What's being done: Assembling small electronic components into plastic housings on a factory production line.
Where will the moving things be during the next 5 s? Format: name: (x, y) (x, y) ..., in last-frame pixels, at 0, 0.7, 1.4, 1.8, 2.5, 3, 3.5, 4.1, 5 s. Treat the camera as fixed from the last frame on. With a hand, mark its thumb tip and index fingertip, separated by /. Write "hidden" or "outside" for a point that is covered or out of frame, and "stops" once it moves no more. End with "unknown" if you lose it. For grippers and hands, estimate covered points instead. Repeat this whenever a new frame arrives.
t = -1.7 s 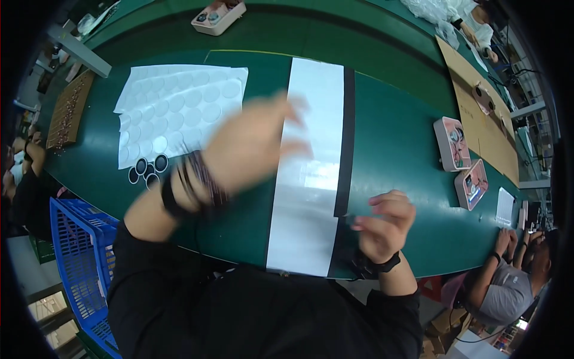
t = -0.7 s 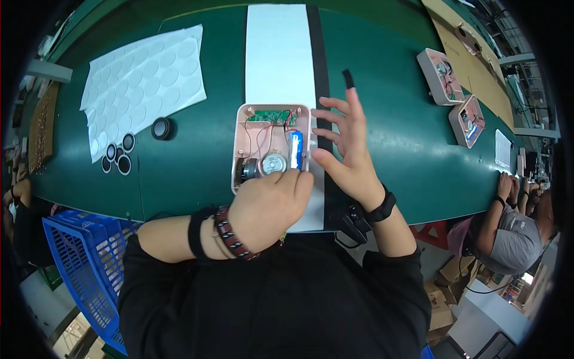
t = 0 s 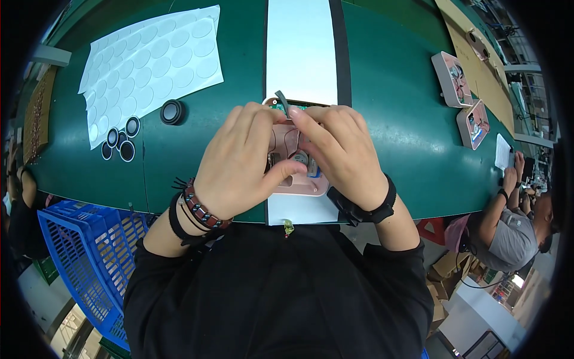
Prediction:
pink plastic housing with electronics: (294, 149) (291, 149) (302, 143) (302, 142) (301, 141) (305, 142) (312, 145) (308, 147) (316, 142)
short black tape strip: (283, 101) (349, 76) (302, 97) (311, 141) (307, 133) (310, 140) (312, 142) (316, 140) (313, 144)
left hand: (288, 159)/(276, 122) (280, 130)/(276, 109) (291, 140)/(285, 135) (291, 141)/(286, 138) (295, 142)/(289, 141) (300, 142)/(296, 140) (299, 145)/(300, 139) (303, 144)/(302, 140) (302, 141)/(299, 139)
right hand: (311, 143)/(290, 111) (322, 143)/(342, 80) (314, 139)/(305, 105) (317, 137)/(322, 134) (314, 138)/(317, 127) (318, 153)/(312, 149) (317, 152)/(317, 147) (319, 140)/(325, 137) (314, 145)/(319, 140)

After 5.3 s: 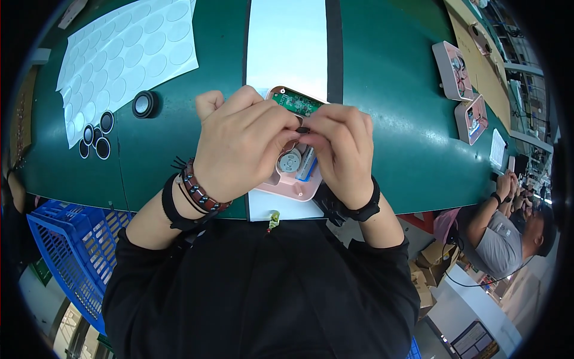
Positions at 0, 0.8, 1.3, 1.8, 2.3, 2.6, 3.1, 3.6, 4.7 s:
pink plastic housing with electronics: (296, 145) (296, 145) (293, 143) (296, 140) (391, 36) (423, 57) (446, 85) (452, 93) (452, 93)
short black tape strip: (303, 130) (296, 144) (294, 130) (296, 120) hidden hidden hidden hidden hidden
short black tape strip: hidden hidden hidden hidden hidden hidden hidden (325, 160) (311, 125)
left hand: (290, 133)/(288, 129) (284, 141)/(282, 139) (281, 126)/(281, 128) (282, 120)/(286, 117) (285, 181)/(311, 147) (259, 191)/(288, 149) (261, 193)/(291, 153) (266, 176)/(282, 146) (302, 135)/(304, 128)
right hand: (303, 131)/(309, 124) (298, 146)/(308, 144) (302, 136)/(308, 131) (308, 123)/(314, 112) (384, 78)/(387, 71) (427, 86)/(437, 81) (457, 114)/(461, 103) (319, 158)/(324, 148) (315, 127)/(320, 115)

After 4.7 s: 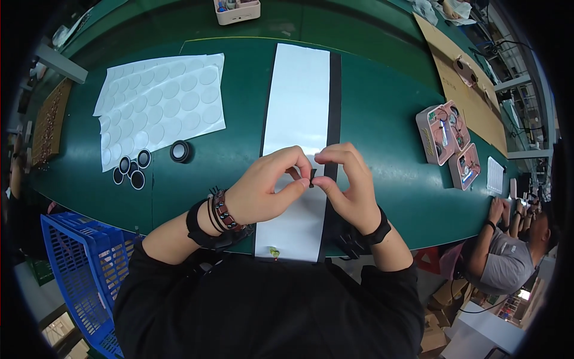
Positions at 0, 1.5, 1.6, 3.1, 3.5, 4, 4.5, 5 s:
pink plastic housing with electronics: (238, 10) (290, 177) (290, 177) (293, 177) (294, 176) (286, 171) (295, 177) (301, 178)
short black tape strip: (312, 177) (313, 166) (313, 167) (298, 189) (298, 187) (298, 190) (300, 193) (301, 189)
left hand: (305, 185)/(307, 179) (279, 216)/(276, 208) (277, 214)/(276, 204) (284, 194)/(282, 192) (285, 195)/(282, 194) (290, 193)/(284, 191) (290, 192)/(288, 192) (291, 195)/(289, 195)
right hand: (316, 179)/(318, 169) (312, 218)/(305, 172) (313, 217)/(306, 172) (305, 191)/(310, 187) (303, 192)/(306, 182) (307, 203)/(304, 195) (304, 198)/(307, 193) (306, 192)/(310, 187)

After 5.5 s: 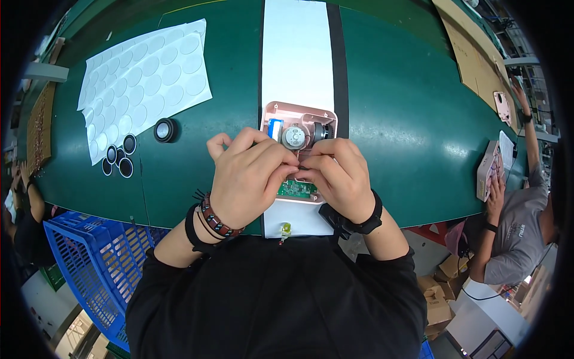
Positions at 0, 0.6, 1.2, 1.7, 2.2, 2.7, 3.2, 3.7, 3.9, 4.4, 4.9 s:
pink plastic housing with electronics: (298, 153) (299, 155) (298, 158) (297, 156) (293, 158) (291, 149) (408, 85) (445, 109) stops
short black tape strip: hidden hidden hidden hidden hidden hidden hidden (338, 142) (337, 136) (314, 155) (315, 176)
left hand: (288, 164)/(288, 165) (292, 164)/(288, 167) (289, 168)/(287, 168) (287, 164)/(283, 164) (282, 171)/(279, 171) (282, 163)/(284, 158) (302, 185)/(311, 160) (281, 185)/(294, 161) (281, 185)/(294, 162) (307, 166)/(309, 158) (262, 146)/(250, 124)
right hand: (297, 175)/(306, 162) (301, 173)/(307, 163) (306, 175)/(309, 168) (301, 170)/(305, 163) (299, 177)/(306, 173) (302, 168)/(307, 157) (408, 123)/(414, 117) (337, 153)/(340, 142) (337, 148)/(342, 142) (318, 177)/(318, 172) (322, 172)/(327, 173)

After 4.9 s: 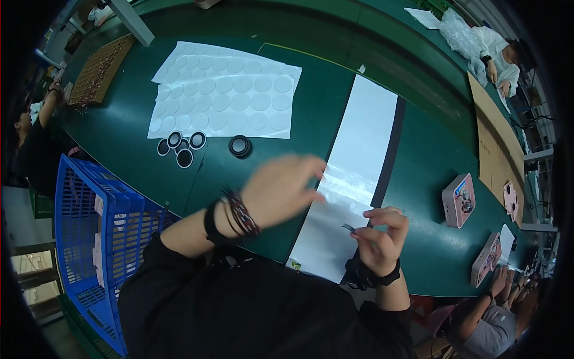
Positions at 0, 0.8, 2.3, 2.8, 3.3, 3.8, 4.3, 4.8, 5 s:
pink plastic housing with electronics: (207, 3) hidden (369, 217) (371, 232) (370, 202) (363, 192) (329, 218) (375, 191) (372, 194)
short black tape strip: (349, 228) (357, 175) (388, 199) (368, 172) (391, 176) (371, 186) (361, 198) (350, 210) (347, 209)
left hand: (318, 192)/(314, 171) (241, 142)/(242, 129) (338, 242)/(339, 235) (333, 208)/(337, 193) (336, 209)/(333, 204) (341, 209)/(347, 205) (344, 214)/(345, 210) (336, 205)/(334, 202) (333, 205)/(332, 202)
right hand: (354, 226)/(360, 227) (355, 195)/(361, 176) (364, 219)/(392, 201) (353, 217)/(371, 185) (349, 223)/(381, 180) (352, 216)/(370, 187) (357, 219)/(377, 196) (358, 210)/(365, 207) (354, 210)/(360, 206)

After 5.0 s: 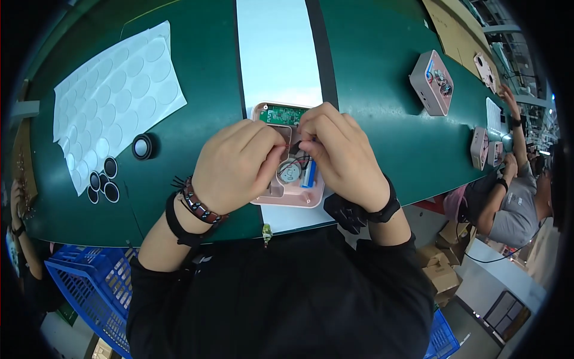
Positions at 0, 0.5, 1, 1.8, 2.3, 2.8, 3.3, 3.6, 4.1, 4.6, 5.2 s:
short black tape strip: (295, 147) (292, 144) (297, 145) (303, 150) (303, 153) (296, 147) (295, 151) (295, 151) (298, 157) (296, 159) hidden
left hand: (277, 151)/(272, 148) (280, 148)/(275, 146) (281, 149)/(276, 148) (286, 152)/(289, 148) (289, 155)/(291, 154) (289, 150)/(280, 153) (288, 152)/(280, 152) (289, 159)/(281, 158) (290, 156)/(284, 156) (285, 154)/(282, 155) (288, 145)/(286, 148)
right hand: (305, 144)/(310, 138) (303, 145)/(307, 136) (309, 153)/(308, 146) (308, 163)/(308, 157) (304, 149)/(310, 148) (299, 151)/(297, 137) (297, 151)/(299, 144) (299, 153)/(302, 148) (304, 156)/(306, 155) (303, 159)/(311, 158) (305, 149)/(307, 142)

